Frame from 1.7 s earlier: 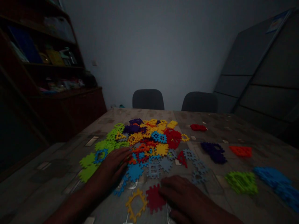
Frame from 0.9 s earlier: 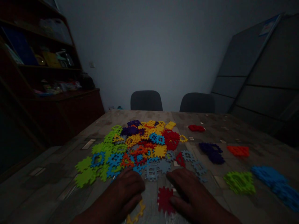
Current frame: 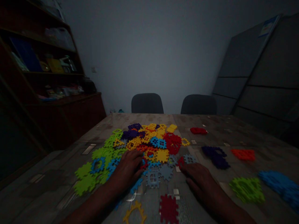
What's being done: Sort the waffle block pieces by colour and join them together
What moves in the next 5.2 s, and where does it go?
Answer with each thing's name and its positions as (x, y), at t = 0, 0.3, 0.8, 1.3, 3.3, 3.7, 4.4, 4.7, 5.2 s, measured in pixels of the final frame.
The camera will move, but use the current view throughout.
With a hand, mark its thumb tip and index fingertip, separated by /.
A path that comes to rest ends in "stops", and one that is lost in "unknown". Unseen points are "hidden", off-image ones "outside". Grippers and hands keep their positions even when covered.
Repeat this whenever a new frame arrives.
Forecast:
red solid square waffle piece: (169, 209) (169, 209) (169, 209) (169, 209) (169, 209) (168, 209) (179, 206) (180, 207) (181, 205)
red solid square waffle piece: (173, 144) (173, 144) (173, 144) (173, 144) (182, 199) (173, 204) (179, 204) (180, 205) (182, 203)
red open square frame piece: (143, 166) (154, 183) hidden hidden (150, 210) (147, 207) (153, 205) stops
left hand: (142, 167)/(144, 166) (151, 188)/(150, 189) (156, 215)/(164, 202) (154, 213)/(158, 203) (142, 223)/(153, 207) (141, 223)/(148, 200) (151, 223)/(152, 202) (154, 179)/(159, 173) (162, 149)/(161, 149)
right hand: (190, 179)/(181, 169) (194, 172)/(185, 166) (189, 178)/(180, 175) (189, 179)/(181, 176) (189, 214)/(180, 198) (178, 222)/(171, 196) outside/(174, 196) (192, 218)/(178, 194) (179, 222)/(174, 194)

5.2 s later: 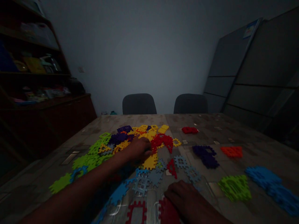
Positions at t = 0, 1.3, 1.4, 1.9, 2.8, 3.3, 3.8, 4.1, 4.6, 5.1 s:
red window waffle piece: (152, 149) (127, 203) (127, 204) (125, 191) hidden hidden hidden hidden hidden hidden
red cut-out square waffle piece: (157, 142) (157, 142) (157, 142) (157, 142) (154, 148) (153, 150) (151, 161) (143, 186) (139, 197) (141, 196)
left hand: (152, 152)/(150, 152) (124, 215)/(135, 183) (122, 212)/(134, 185) (120, 194)/(132, 178) (154, 153)/(158, 141) (155, 153)/(156, 144) (147, 168)/(153, 151) (141, 198)/(145, 173) (136, 210)/(137, 180) (141, 202)/(144, 171)
right hand: outside/(163, 200) outside/(163, 192) (183, 209)/(169, 185) (182, 196)/(171, 187) (182, 203)/(169, 198) (180, 209)/(167, 195) (182, 209)/(170, 196) (179, 211)/(168, 201) stops

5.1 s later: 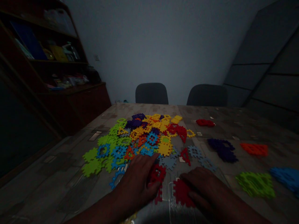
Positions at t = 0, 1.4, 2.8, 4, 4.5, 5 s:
red solid square waffle piece: (184, 194) (184, 194) (184, 194) (186, 195) (192, 207) (192, 208)
red solid square waffle piece: (184, 192) (184, 192) (184, 192) (186, 194) (193, 205) (192, 206)
red window waffle piece: hidden (145, 186) (151, 179) (156, 192) hidden hidden
red cut-out square waffle piece: (157, 175) hidden (151, 182) (157, 194) hidden hidden
left hand: (157, 180)/(159, 155) (143, 181)/(160, 179) (150, 190)/(155, 165) (154, 207)/(159, 187) (164, 220)/(162, 221) unknown
right hand: (191, 194)/(180, 183) (193, 194)/(180, 183) (192, 193)/(179, 181) (194, 211)/(174, 170) (197, 223)/(176, 179) (198, 222)/(175, 181)

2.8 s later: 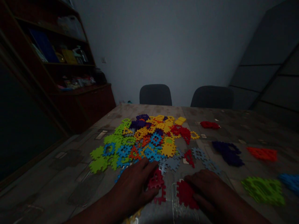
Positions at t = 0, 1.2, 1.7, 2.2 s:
red solid square waffle piece: (187, 195) (189, 197) (196, 209) (195, 210)
red solid square waffle piece: (188, 193) (189, 195) (196, 207) (195, 208)
red window waffle piece: (155, 179) (159, 191) hidden hidden
red cut-out square waffle piece: (155, 181) (159, 193) hidden hidden
left hand: (153, 189)/(159, 165) (158, 206)/(163, 186) (167, 220)/(165, 221) unknown
right hand: (196, 195)/(183, 182) (197, 213)/(178, 171) outside/(180, 180) outside/(178, 182)

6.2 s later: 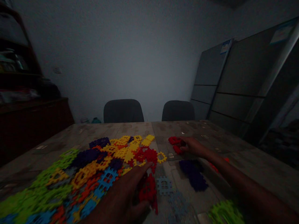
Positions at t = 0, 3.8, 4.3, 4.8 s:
right hand: (179, 151)/(173, 143) (177, 144)/(175, 140) (168, 141)/(167, 138) (169, 143)/(168, 140)

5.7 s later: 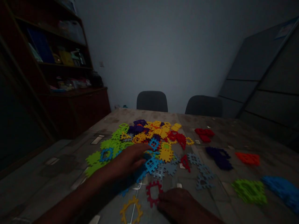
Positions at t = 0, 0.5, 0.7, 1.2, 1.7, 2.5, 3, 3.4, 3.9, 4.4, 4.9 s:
blue window square waffle piece: (151, 164) (151, 163) (163, 188) (170, 216) (173, 212) (183, 218) (183, 218) (183, 218) (183, 218) (186, 219) (185, 219)
blue solid square waffle piece: hidden hidden (140, 172) (140, 172) (138, 173) (138, 174) (152, 196) (163, 223) stops
blue solid waffle piece: hidden hidden hidden hidden hidden hidden (144, 173) (144, 173) (145, 173) (164, 214) (162, 221)
left hand: (145, 159)/(151, 149) (150, 172)/(155, 153) (162, 201)/(168, 172) (145, 179)/(148, 170) (134, 180)/(138, 164) (131, 182)/(135, 156) (139, 205)/(151, 173) outside/(166, 201) (145, 181)/(145, 162) outside/(168, 191) outside/(165, 192)
right hand: outside/(155, 211) (171, 216)/(160, 200) (185, 194)/(176, 186) (179, 214)/(172, 183) outside/(167, 188) outside/(173, 182) outside/(173, 181) outside/(178, 184) outside/(177, 185) outside/(177, 185) outside/(178, 187)

